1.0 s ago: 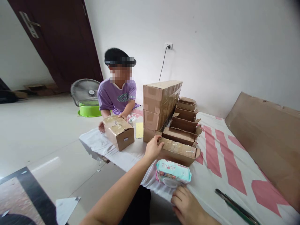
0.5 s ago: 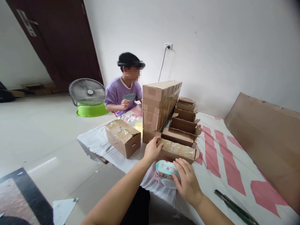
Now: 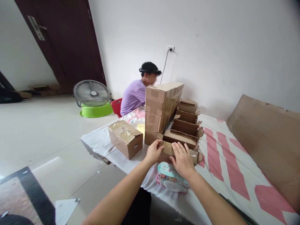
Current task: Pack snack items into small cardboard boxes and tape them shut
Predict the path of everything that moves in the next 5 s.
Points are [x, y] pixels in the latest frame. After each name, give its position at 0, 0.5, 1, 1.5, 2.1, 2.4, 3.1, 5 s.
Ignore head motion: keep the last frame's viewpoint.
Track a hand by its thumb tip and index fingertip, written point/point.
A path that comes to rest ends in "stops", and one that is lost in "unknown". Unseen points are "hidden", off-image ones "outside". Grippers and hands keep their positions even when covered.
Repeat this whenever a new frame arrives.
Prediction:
small cardboard box: [180, 151] [178, 152] [177, 155] [177, 158] [180, 161] stops
left hand: [162, 146]/[163, 142] [161, 150]/[163, 146] [156, 159]/[163, 160] [169, 163]/[171, 161] [174, 148]/[174, 148] [174, 149]/[175, 147] [175, 153]/[174, 148] [177, 154]/[176, 151]
right hand: [171, 155]/[172, 144] [184, 147]/[186, 145] [196, 145]/[194, 144] [194, 156]/[192, 157] [187, 154]/[188, 153] [179, 151]/[179, 153] [178, 153]/[178, 156] [173, 209]/[174, 210]

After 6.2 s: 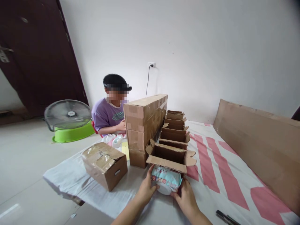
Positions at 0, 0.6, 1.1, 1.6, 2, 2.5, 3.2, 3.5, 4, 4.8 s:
small cardboard box: [169, 159] [169, 151] stops
teal and white soft packet: [166, 179] [165, 169] stops
small taped cardboard box: [105, 165] [105, 165] [105, 165] [110, 173] [143, 187] [173, 191] [185, 204] [189, 210] [189, 211] [187, 215]
green utility knife: [229, 219] [229, 219] [229, 219] [229, 219] [229, 219] [229, 219] [229, 219] [229, 219] [240, 224] [174, 203]
left hand: [156, 187]/[154, 165] [155, 178]/[155, 170] [91, 168]/[89, 163] [95, 163]/[90, 161] [125, 188]/[115, 180] [147, 219]/[147, 205] [155, 219]/[157, 197] [158, 219]/[165, 203] [161, 223]/[165, 203] [161, 215]/[165, 204]
right hand: [175, 190]/[177, 178] [174, 181]/[174, 178] [173, 182]/[174, 181] [182, 193]/[180, 190] outside outside outside/[211, 218] outside [242, 224]/[239, 213] [186, 193]/[175, 182]

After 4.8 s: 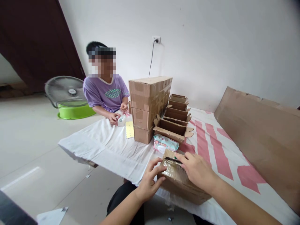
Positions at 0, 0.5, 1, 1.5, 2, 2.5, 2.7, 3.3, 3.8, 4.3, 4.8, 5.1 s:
green utility knife: [180, 162] [185, 163] [202, 172] [224, 181] [223, 195] [237, 206] stops
left hand: [163, 176]/[166, 169] [162, 176]/[166, 169] [161, 176]/[166, 170] [161, 175]/[166, 168] [161, 175]/[161, 161] [162, 173]/[164, 163] [160, 173]/[164, 166] [163, 176]/[164, 170] [162, 176]/[163, 170] [163, 176]/[164, 170] [182, 179]/[176, 176] [168, 165]/[165, 165]
right hand: [185, 163]/[176, 155] [190, 166]/[180, 160] [212, 174]/[196, 165] [234, 184]/[219, 173] [228, 198]/[221, 188] [223, 183]/[217, 176] [219, 188]/[213, 178] [208, 202]/[207, 204] [205, 181]/[205, 186] [200, 181]/[198, 162] [192, 198]/[194, 165] [193, 192]/[192, 170]

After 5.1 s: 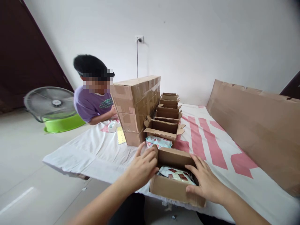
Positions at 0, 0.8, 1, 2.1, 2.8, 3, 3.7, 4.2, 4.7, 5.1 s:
small taped cardboard box: [177, 176] [178, 177] [178, 177] [178, 176] [164, 161] stops
white Super Meal snack pouch: [176, 174] [177, 175] [177, 173] [175, 170] [200, 145] [204, 151] [205, 157] [204, 142] [187, 118] [184, 119]
left hand: [158, 167]/[156, 167] [170, 190]/[164, 176] [171, 193]/[165, 176] [171, 188]/[163, 181] [155, 172]/[151, 171] [152, 170]/[151, 169] [179, 155]/[179, 138] [186, 137]/[183, 133] [177, 116]/[175, 116] [174, 117]/[173, 117]
right hand: [186, 189]/[186, 167] [193, 186]/[189, 174] [193, 182]/[191, 175] [189, 176]/[187, 169] [206, 155]/[204, 148] [210, 160]/[208, 153] [207, 161]/[206, 153] [210, 147]/[209, 137] [198, 136]/[199, 130] [197, 138]/[198, 135]

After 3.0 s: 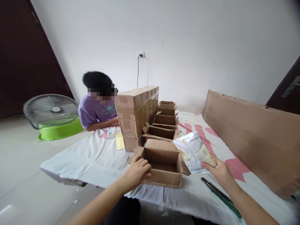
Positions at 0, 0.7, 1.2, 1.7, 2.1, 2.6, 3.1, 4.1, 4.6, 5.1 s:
white Super Meal snack pouch: [194, 151] [192, 155] [192, 144] [181, 124] [178, 125] [180, 128] [195, 146] [196, 200] [169, 185] [170, 186]
left hand: [150, 173]/[148, 172] [174, 157]/[174, 142] [181, 141]/[178, 137] [173, 122]/[172, 122] [171, 123]/[170, 123] [173, 125]/[172, 126] [186, 140]/[182, 140] [177, 218]/[175, 208] [156, 196]/[155, 194] [137, 173]/[139, 165]
right hand: [202, 161]/[201, 156] [199, 162]/[199, 156] [201, 149]/[201, 141] [192, 140]/[193, 135] [191, 143]/[193, 140] [193, 142]/[194, 138] [203, 162]/[225, 150] [212, 207]/[209, 196] [178, 187]/[181, 177] [176, 191]/[178, 183]

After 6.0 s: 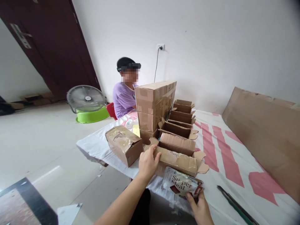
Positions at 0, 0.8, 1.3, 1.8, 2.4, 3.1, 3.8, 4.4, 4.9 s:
small taped cardboard box: [176, 157] [173, 155] [173, 154] [173, 155] [174, 154] [176, 155] [174, 156] [174, 162] [174, 162]
left hand: [158, 152]/[156, 147] [158, 153]/[157, 148] [158, 153]/[157, 148] [158, 153]/[157, 148] [158, 153]/[157, 148] [158, 153]/[158, 148] [151, 152]/[156, 160] [162, 163]/[165, 161] [167, 160]/[169, 153]
right hand: [189, 192]/[192, 185] [182, 156]/[178, 154] [176, 152]/[172, 154] [174, 152]/[172, 156] [179, 152]/[177, 156] [193, 218]/[193, 220] [213, 179]/[212, 180] [183, 158]/[183, 157] [183, 158]/[179, 154]

